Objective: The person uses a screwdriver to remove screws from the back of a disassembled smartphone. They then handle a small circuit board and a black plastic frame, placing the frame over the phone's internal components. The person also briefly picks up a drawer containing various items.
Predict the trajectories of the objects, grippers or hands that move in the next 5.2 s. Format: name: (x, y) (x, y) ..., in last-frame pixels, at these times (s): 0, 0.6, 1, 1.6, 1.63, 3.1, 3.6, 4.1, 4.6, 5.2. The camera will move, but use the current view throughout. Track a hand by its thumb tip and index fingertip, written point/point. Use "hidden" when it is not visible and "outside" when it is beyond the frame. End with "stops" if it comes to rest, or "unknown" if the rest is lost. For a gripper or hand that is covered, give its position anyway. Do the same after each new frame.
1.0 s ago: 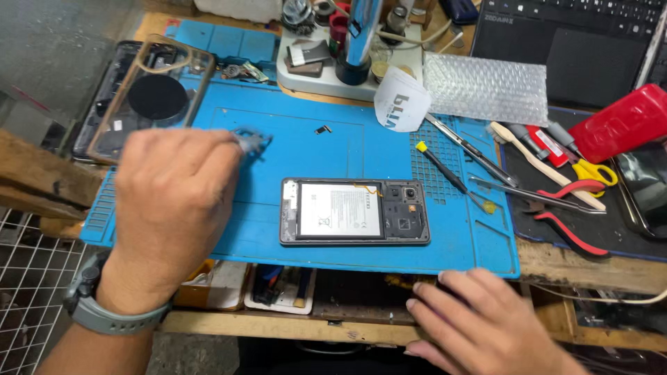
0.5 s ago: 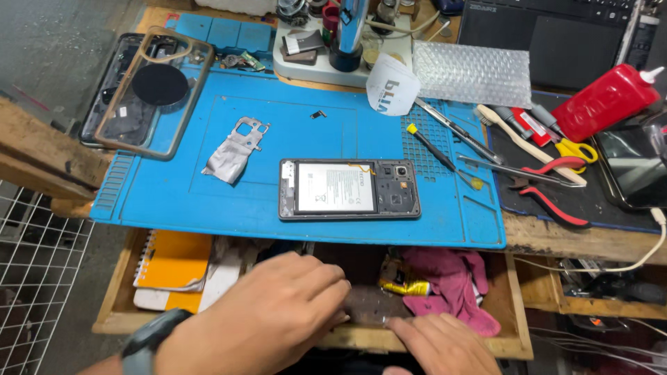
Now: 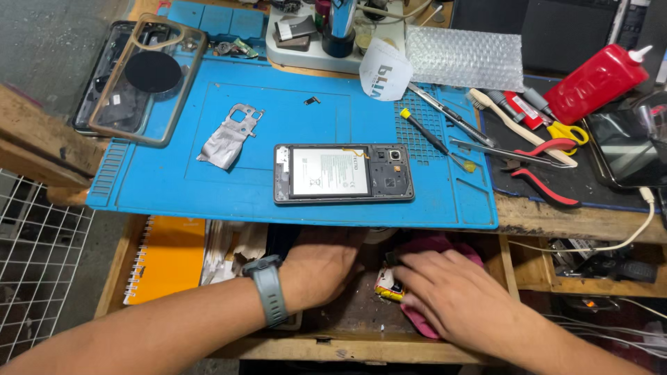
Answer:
white tape roll: hidden hidden hidden hidden hidden (379, 233) (378, 241) (383, 246) (392, 250) (443, 270)
left hand: (358, 261)/(363, 226) (361, 230)/(364, 214) (365, 234)/(367, 210) (368, 223)/(370, 210) (368, 224)/(370, 210) (365, 237)/(364, 217) (372, 232)/(370, 207) (379, 229)/(373, 208) (381, 237)/(374, 222) (385, 265)/(389, 220)
right hand: (408, 304)/(401, 270) (398, 274)/(403, 245) (392, 265)/(388, 232) (394, 266)/(388, 237) (394, 266)/(388, 238) (386, 252)/(391, 243) (393, 261)/(396, 229) (409, 267)/(393, 252) (407, 277)/(414, 268) (466, 299)/(443, 289)

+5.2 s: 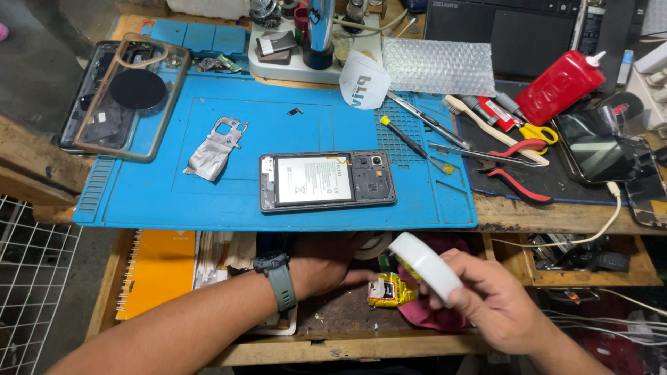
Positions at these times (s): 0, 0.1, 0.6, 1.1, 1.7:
white tape roll: (425, 268) (432, 264) (430, 280) (420, 301) (424, 308)
left hand: (372, 268)/(374, 224) (376, 275)/(371, 224) (402, 307)/(394, 269) (390, 336)/(368, 314) (389, 343)/(406, 321)
right hand: (448, 293)/(427, 286) (462, 278)/(437, 274) (475, 301)/(440, 287) (476, 305)/(439, 307) (469, 289)/(443, 303)

